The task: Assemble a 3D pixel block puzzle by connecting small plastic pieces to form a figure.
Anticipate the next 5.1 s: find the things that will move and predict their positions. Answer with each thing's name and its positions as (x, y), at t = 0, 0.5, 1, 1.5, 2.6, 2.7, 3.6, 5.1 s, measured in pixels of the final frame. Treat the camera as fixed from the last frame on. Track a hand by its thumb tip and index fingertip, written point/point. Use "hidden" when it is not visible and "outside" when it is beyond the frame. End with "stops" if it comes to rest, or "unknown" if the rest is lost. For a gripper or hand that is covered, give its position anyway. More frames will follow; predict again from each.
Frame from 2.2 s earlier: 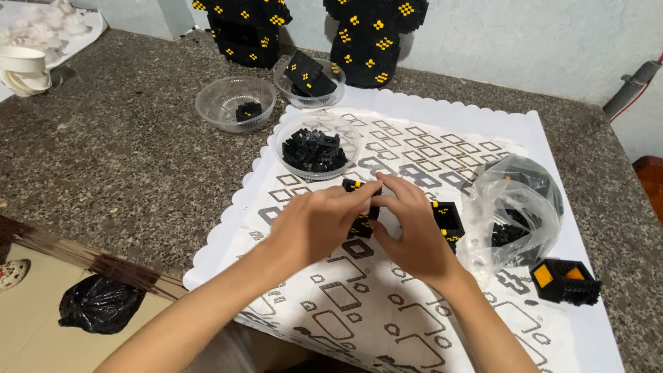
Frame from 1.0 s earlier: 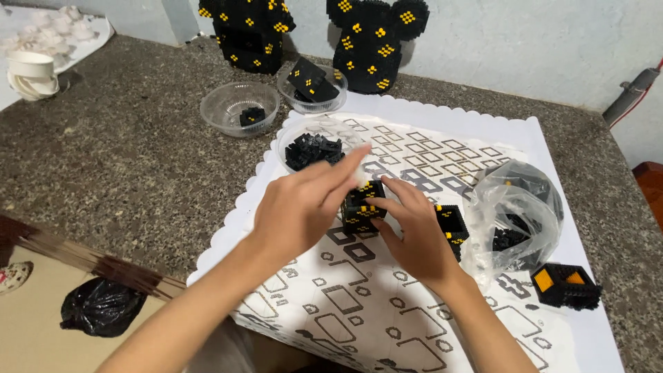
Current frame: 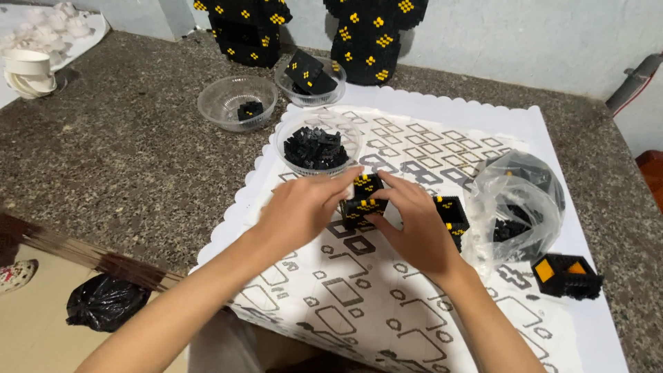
black and yellow hollow block leg: (452, 218) (452, 218) (452, 218) (452, 218) (452, 218) (452, 218) (439, 224) (404, 208)
small white plastic hammer: (349, 189) (346, 184) (348, 152) hidden hidden hidden hidden hidden
left hand: (345, 190)/(360, 168) (341, 190)/(355, 163) (340, 173)/(348, 175) (318, 155)/(343, 146) (348, 220)/(353, 170) (350, 220)/(367, 176) (388, 208)/(385, 159) (390, 215)/(393, 167)
right hand: (371, 215)/(371, 198) (368, 214)/(371, 198) (368, 214)/(371, 198) (370, 214)/(375, 180) (362, 223)/(378, 201) (362, 227)/(379, 204) (427, 230)/(430, 183) (398, 215)/(407, 178)

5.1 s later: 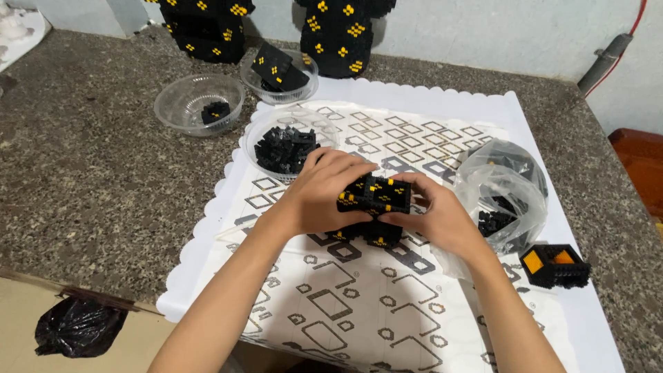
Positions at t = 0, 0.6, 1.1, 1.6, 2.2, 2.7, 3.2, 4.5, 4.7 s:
black and yellow hollow block leg: (352, 207) (349, 208) (330, 209) (321, 209) (318, 194) stops
black and yellow hollow block leg: (388, 210) (386, 211) (383, 211) (380, 211) (370, 215) (356, 204) (355, 202) stops
clear plastic bag of black bricks: (497, 212) (497, 212) (497, 212) (497, 212) (497, 212) (492, 217) (508, 197) (499, 208) (498, 207)
left hand: (374, 222)/(374, 170) (370, 217)/(377, 178) (353, 215)/(359, 177) (356, 214)/(352, 182) (369, 219)/(358, 206) (354, 206)/(348, 195) (351, 204)/(346, 195) (455, 258)/(458, 234) (453, 255)/(459, 234)
right hand: (383, 222)/(390, 181) (383, 221)/(388, 179) (383, 221)/(388, 179) (380, 222)/(386, 178) (430, 198)/(429, 179) (499, 198)/(503, 186) (487, 201)/(512, 171) (528, 214)/(516, 204) (529, 215)/(514, 204)

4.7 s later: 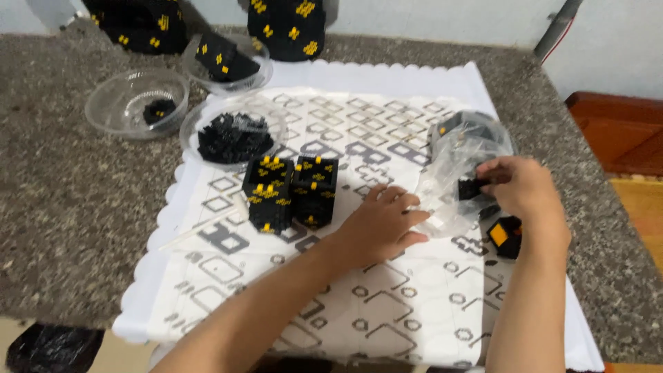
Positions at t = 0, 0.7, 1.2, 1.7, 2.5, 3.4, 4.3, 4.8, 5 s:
clear plastic bag of black bricks: (460, 186) (457, 188) (456, 188) (469, 177) stops
tiny black brick piece: hidden hidden hidden (457, 171) (407, 191) (418, 185) (395, 172) stops
left hand: (422, 238)/(427, 216) (421, 237)/(423, 215) (420, 240)/(423, 217) (422, 215)/(420, 198) (402, 185)/(404, 175) (389, 184)/(392, 179) (390, 174)/(390, 170) stops
right hand: (493, 189)/(478, 179) (466, 186)/(463, 178) (465, 187)/(462, 178) (460, 167)/(456, 161) (410, 182)/(410, 172) (430, 183)/(419, 174) (401, 172)/(398, 160) stops

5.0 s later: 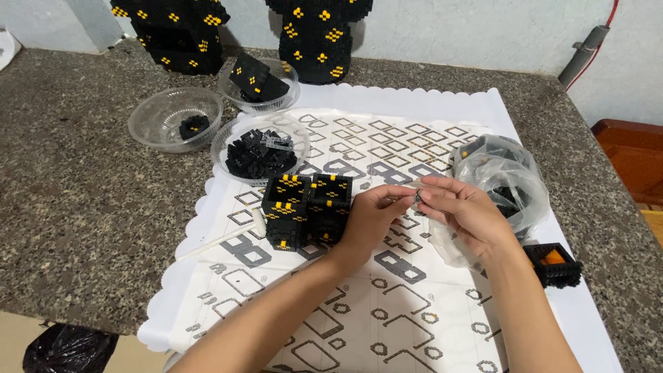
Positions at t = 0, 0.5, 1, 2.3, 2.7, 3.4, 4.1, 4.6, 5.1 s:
small white plastic hammer: (226, 237) (226, 237) (226, 237) hidden (228, 218) (398, 196) (406, 195) (408, 197) hidden
clear plastic bag of black bricks: (497, 201) (497, 201) (497, 201) (497, 201) (497, 201) (497, 201) (471, 218) (476, 215) (489, 216)
tiny black brick piece: (417, 197) (417, 197) (415, 196) (404, 210) (402, 211) (399, 209) (403, 208) (403, 208) hidden
left hand: (413, 198)/(412, 194) (414, 197)/(411, 192) (410, 201)/(410, 195) (278, 216)/(278, 204) (227, 238)/(231, 226) (380, 213)/(392, 189) (392, 208)/(402, 185) (398, 208)/(405, 179) (389, 223)/(416, 188)
right hand: (423, 197)/(422, 181) (421, 196)/(423, 179) (420, 197)/(421, 179) (413, 210)/(411, 197) (415, 216)/(411, 199) (414, 217)/(404, 199) (473, 171)/(472, 160) (476, 179)/(475, 177) (454, 198)/(444, 186)

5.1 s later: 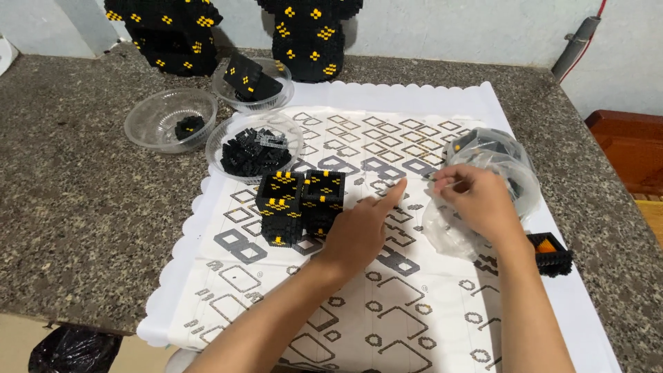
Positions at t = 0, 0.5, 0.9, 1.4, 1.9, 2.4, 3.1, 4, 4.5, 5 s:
small white plastic hammer: hidden hidden hidden (379, 188) (359, 205) stops
clear plastic bag of black bricks: (482, 205) (482, 205) (468, 204) (467, 201) (459, 203) (474, 188) (464, 172) (457, 175) stops
left hand: (379, 218)/(405, 182) (378, 216)/(405, 178) (374, 215)/(404, 181) (364, 215)/(398, 188) (445, 239)/(444, 213) (437, 247)/(436, 219) (429, 236)/(435, 222) (435, 242)/(436, 229) (430, 243)/(436, 228) (430, 244)/(437, 226)
right hand: (444, 192)/(434, 180) (449, 188)/(438, 175) (494, 170)/(491, 175) (491, 184)/(487, 149) (469, 180)/(468, 140) (518, 190)/(489, 163) (486, 189)/(473, 132) (472, 168)/(474, 143) (479, 165)/(480, 145) (488, 174)/(483, 150)

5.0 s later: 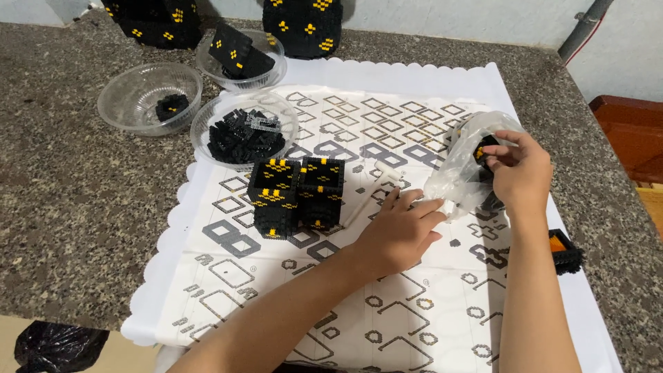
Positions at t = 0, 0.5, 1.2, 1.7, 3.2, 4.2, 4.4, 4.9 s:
clear plastic bag of black bricks: (469, 166) (470, 166) (474, 181) (472, 177) (473, 184) (469, 192) (470, 192) (470, 186)
left hand: (435, 236)/(443, 217) (436, 236)/(443, 219) (447, 262)/(438, 246) (440, 245)/(424, 236) (452, 253)/(437, 245) (452, 283)/(443, 254) (452, 283)/(441, 254) (439, 223)/(423, 210)
right hand: (498, 162)/(494, 137) (495, 162)/(493, 132) (497, 170)/(499, 160) (499, 173)/(496, 161) (509, 199)/(485, 184) (510, 195)/(483, 190) (494, 197)/(482, 190) (483, 194)/(478, 189)

